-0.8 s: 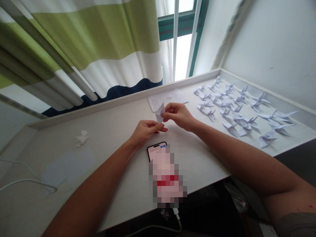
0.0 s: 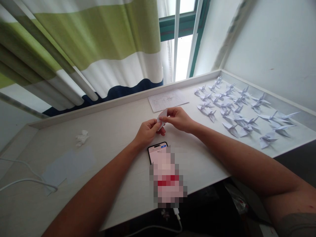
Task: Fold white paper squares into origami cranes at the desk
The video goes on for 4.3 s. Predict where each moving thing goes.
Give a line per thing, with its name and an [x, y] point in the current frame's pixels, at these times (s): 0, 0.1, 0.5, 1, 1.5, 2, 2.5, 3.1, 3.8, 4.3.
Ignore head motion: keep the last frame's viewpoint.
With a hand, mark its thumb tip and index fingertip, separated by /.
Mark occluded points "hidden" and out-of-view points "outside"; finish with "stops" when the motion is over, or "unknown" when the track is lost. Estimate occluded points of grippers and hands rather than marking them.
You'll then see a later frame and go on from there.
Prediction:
partly folded white origami paper: [162, 117] [162, 117] [163, 118] [159, 115] [161, 118] [161, 121] [157, 118] [156, 122] stops
left hand: [166, 121]/[164, 128] [166, 122]/[163, 127] [166, 121]/[162, 129] [158, 121]/[158, 112] [161, 120]/[158, 121] [158, 122]/[157, 121] [160, 123]/[154, 119] [158, 118]/[153, 116] [159, 123]/[155, 119] [160, 125]/[157, 117]
right hand: [158, 119]/[162, 121] [158, 116]/[164, 121] [166, 102]/[165, 117] [160, 115]/[160, 112] [161, 118]/[162, 115] [161, 124]/[160, 119] [160, 120]/[160, 116] [160, 122]/[158, 122] [160, 123]/[160, 122] [159, 128]/[157, 118]

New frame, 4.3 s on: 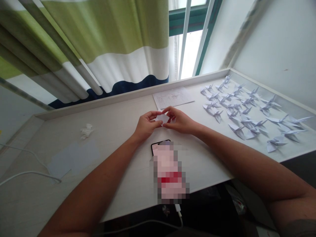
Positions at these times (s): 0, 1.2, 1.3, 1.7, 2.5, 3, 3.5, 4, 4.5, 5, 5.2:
partly folded white origami paper: [162, 119] [162, 120] [162, 120] [163, 120] [163, 117] [164, 118] [161, 116] [164, 119] [164, 127] stops
left hand: [165, 122]/[162, 115] [163, 115]/[159, 115] [163, 115]/[159, 115] [164, 116]/[160, 115] [166, 118]/[160, 115] [165, 118]/[162, 119] [163, 115]/[161, 117] [164, 120]/[160, 114] [162, 124]/[162, 124] [162, 125]/[166, 125] [162, 126]/[166, 125]
right hand: [164, 126]/[162, 115] [163, 120]/[162, 115] [163, 120]/[162, 115] [164, 120]/[166, 120] [162, 119]/[166, 118] [163, 119]/[167, 121] [164, 119]/[164, 112] [164, 115]/[166, 117] [167, 125]/[165, 125] [168, 128]/[167, 129] [168, 128]/[168, 129]

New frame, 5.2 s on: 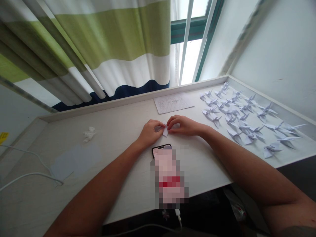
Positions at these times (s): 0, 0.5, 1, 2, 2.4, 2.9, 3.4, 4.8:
left hand: [163, 130]/[166, 129] [165, 134]/[167, 134] [165, 128]/[165, 130] [163, 126]/[164, 128] [165, 131]/[165, 129] [165, 130]/[165, 130] [166, 132]/[164, 123] [166, 132]/[163, 123]
right hand: [169, 132]/[168, 133] [168, 130]/[169, 132] [168, 132]/[167, 133] [169, 132]/[168, 131] [167, 130]/[166, 131] [166, 129]/[169, 128] [166, 126]/[168, 126] [166, 123]/[166, 125]

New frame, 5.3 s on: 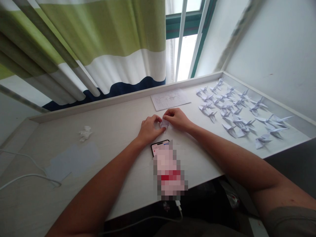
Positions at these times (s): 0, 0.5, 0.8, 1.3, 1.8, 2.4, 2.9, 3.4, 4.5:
right hand: [164, 118]/[164, 120] [168, 121]/[163, 118] [167, 122]/[166, 123] [167, 115]/[168, 119] [168, 124]/[164, 126] [168, 124]/[168, 126] [170, 123]/[169, 124] [167, 121]/[170, 122] [166, 125]/[167, 126]

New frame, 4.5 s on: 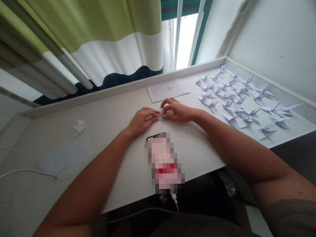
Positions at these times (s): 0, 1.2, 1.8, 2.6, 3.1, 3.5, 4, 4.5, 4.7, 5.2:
left hand: [158, 119]/[159, 119] [158, 120]/[160, 114] [160, 119]/[161, 118] [156, 113]/[157, 116] [161, 111]/[158, 113] [162, 111]/[159, 114] [160, 111]/[158, 114] [159, 119]/[160, 120] stops
right hand: [162, 117]/[164, 119] [166, 117]/[166, 114] [164, 116]/[162, 114] [161, 115]/[158, 115] [159, 108]/[160, 111] [158, 109]/[159, 109] [158, 110]/[162, 113] [164, 112]/[163, 113] [162, 118]/[161, 120] [162, 118]/[161, 120]

